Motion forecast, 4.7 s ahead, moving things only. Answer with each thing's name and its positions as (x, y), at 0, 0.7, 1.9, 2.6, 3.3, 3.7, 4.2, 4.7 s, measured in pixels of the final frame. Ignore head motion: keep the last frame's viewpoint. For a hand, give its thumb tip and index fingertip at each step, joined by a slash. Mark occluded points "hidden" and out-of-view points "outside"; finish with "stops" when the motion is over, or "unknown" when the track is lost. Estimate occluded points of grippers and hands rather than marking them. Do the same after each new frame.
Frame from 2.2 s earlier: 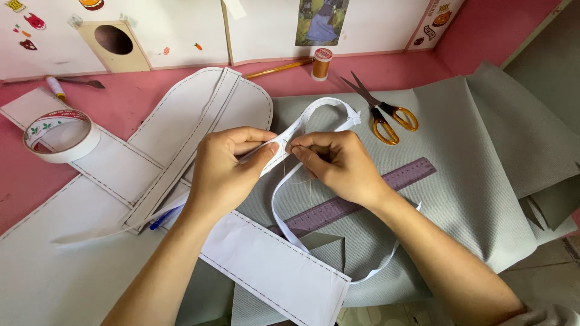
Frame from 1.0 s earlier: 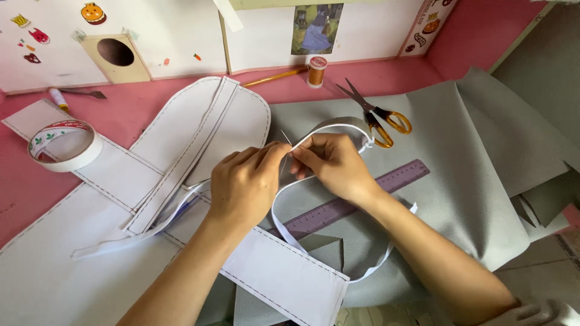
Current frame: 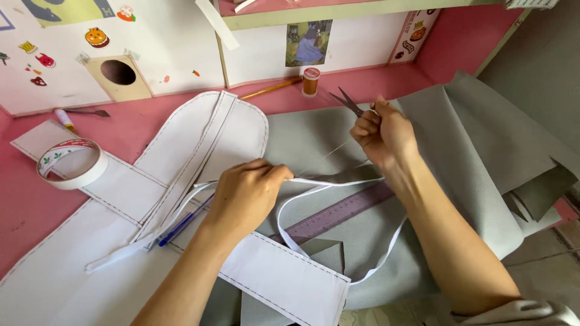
white and gray fabric strip with white ribbon trim: (306, 181) (321, 191) (310, 196) (283, 169) (278, 162) (278, 161) (277, 161) (288, 163)
sewing needle with thread: (375, 103) (312, 131) (330, 118) (291, 146) (284, 163) (284, 161) (284, 161) (291, 164)
left hand: (279, 174)/(279, 180) (308, 192)/(311, 195) (292, 213)/(301, 191) (273, 171)/(275, 173) (273, 165)/(273, 156) (272, 165)/(273, 156) (272, 163)/(274, 154) (275, 169)/(285, 166)
right hand: (376, 102)/(375, 108) (316, 127)/(309, 137) (328, 126)/(325, 118) (301, 151)/(291, 155) (293, 169)/(282, 173) (294, 168)/(281, 170) (294, 166)/(280, 169) (296, 161)/(288, 171)

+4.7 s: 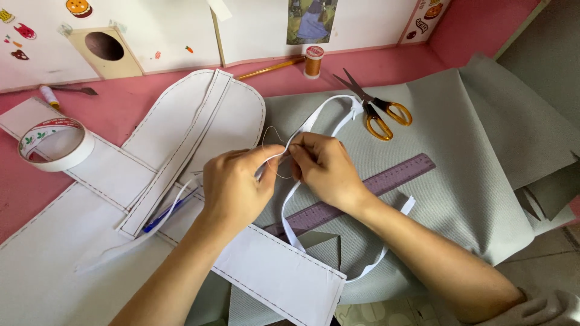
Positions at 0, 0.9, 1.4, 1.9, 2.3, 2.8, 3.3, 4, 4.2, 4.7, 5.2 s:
white and gray fabric strip with white ribbon trim: (285, 149) (245, 122) (285, 140) (286, 152) (288, 152) (290, 153) (289, 166) (292, 169) (291, 170) (291, 173) (273, 150)
sewing needle with thread: (288, 149) (282, 152) (323, 111) (308, 136) (311, 139) (312, 141) (299, 148) (294, 157) (293, 160) (289, 166) (341, 99)
left hand: (270, 155)/(281, 153) (219, 114)/(223, 120) (265, 142)/(269, 152) (273, 150)/(277, 157) (278, 160)/(282, 164) (280, 160)/(284, 164) (274, 145)/(285, 157) (278, 167)/(283, 164) (276, 167)/(281, 166) (275, 171)/(284, 168) (256, 156)/(262, 156)
right hand: (293, 147)/(285, 158) (289, 148)/(281, 156) (329, 108)/(316, 102) (305, 132)/(293, 147) (313, 132)/(307, 150) (315, 132)/(309, 151) (300, 141)/(298, 161) (289, 151)/(287, 153) (290, 158)/(292, 160) (285, 157)/(287, 164) (340, 100)/(337, 95)

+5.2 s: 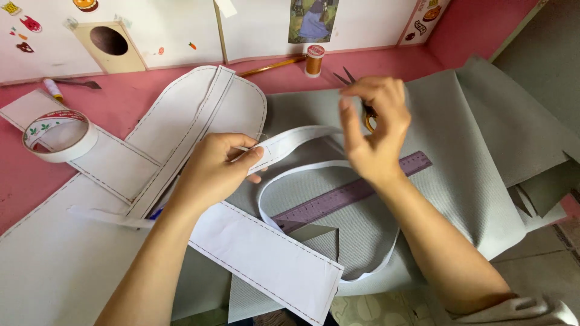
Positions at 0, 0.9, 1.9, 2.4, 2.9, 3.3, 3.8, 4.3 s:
white and gray fabric strip with white ribbon trim: (276, 148) (284, 154) (270, 143) (271, 148) (270, 145) (271, 147) (281, 135) (282, 131)
sewing needle with thread: (343, 98) (335, 97) (307, 119) (276, 146) (278, 144) (278, 146) (279, 138) (276, 133)
left hand: (259, 152)/(265, 153) (274, 159)/(273, 166) (253, 150)/(264, 144) (260, 152)/(267, 143) (258, 150)/(264, 143) (261, 149)/(266, 141) (263, 142)/(269, 137) (264, 137)/(266, 134)
right hand: (343, 99)/(340, 94) (340, 95)/(339, 100) (313, 131)/(301, 119) (285, 156)/(280, 159) (288, 153)/(274, 151) (287, 156)/(277, 156) (285, 139)/(276, 147) (280, 146)/(275, 154)

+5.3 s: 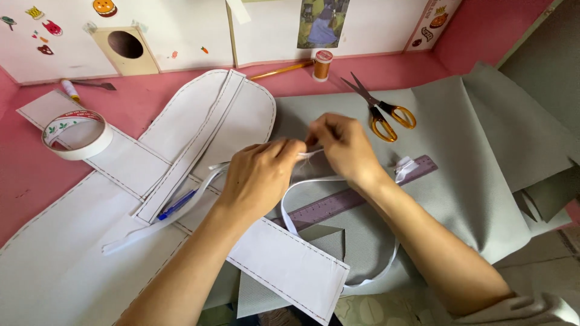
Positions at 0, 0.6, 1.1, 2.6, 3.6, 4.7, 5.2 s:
white and gray fabric strip with white ribbon trim: (306, 154) (314, 177) (294, 162) (288, 170) (292, 172) (321, 169) (305, 158)
sewing needle with thread: (308, 141) (375, 88) (342, 90) (304, 143) (308, 137) (322, 124) (323, 104)
left hand: (298, 152)/(297, 153) (291, 175)/(297, 174) (274, 165)/(279, 156) (275, 165)/(283, 164) (284, 163)/(292, 160) (315, 178)/(323, 158) (291, 161)/(298, 155)
right hand: (312, 124)/(307, 136) (380, 81)/(375, 93) (348, 100)/(339, 83) (308, 144)/(303, 147) (315, 138)/(308, 138) (324, 126)/(325, 128) (330, 105)/(322, 107)

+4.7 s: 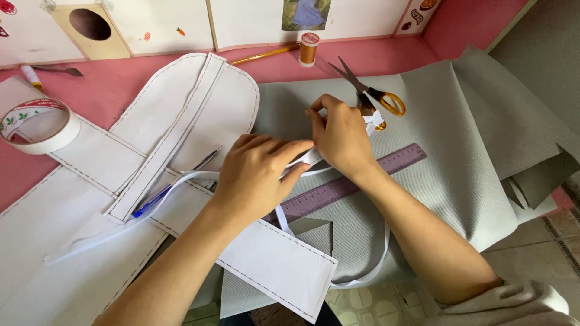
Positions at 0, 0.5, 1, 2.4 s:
white and gray fabric strip with white ribbon trim: (308, 157) (290, 145) (291, 142) (284, 144)
sewing needle with thread: (308, 110) (308, 86) (301, 103) (322, 91)
left hand: (302, 166)/(309, 145) (276, 149)/(284, 143) (275, 147)/(281, 137) (259, 153)/(262, 147)
right hand: (311, 111)/(312, 113) (316, 87)/(307, 90) (304, 106)/(301, 111) (326, 96)/(322, 97)

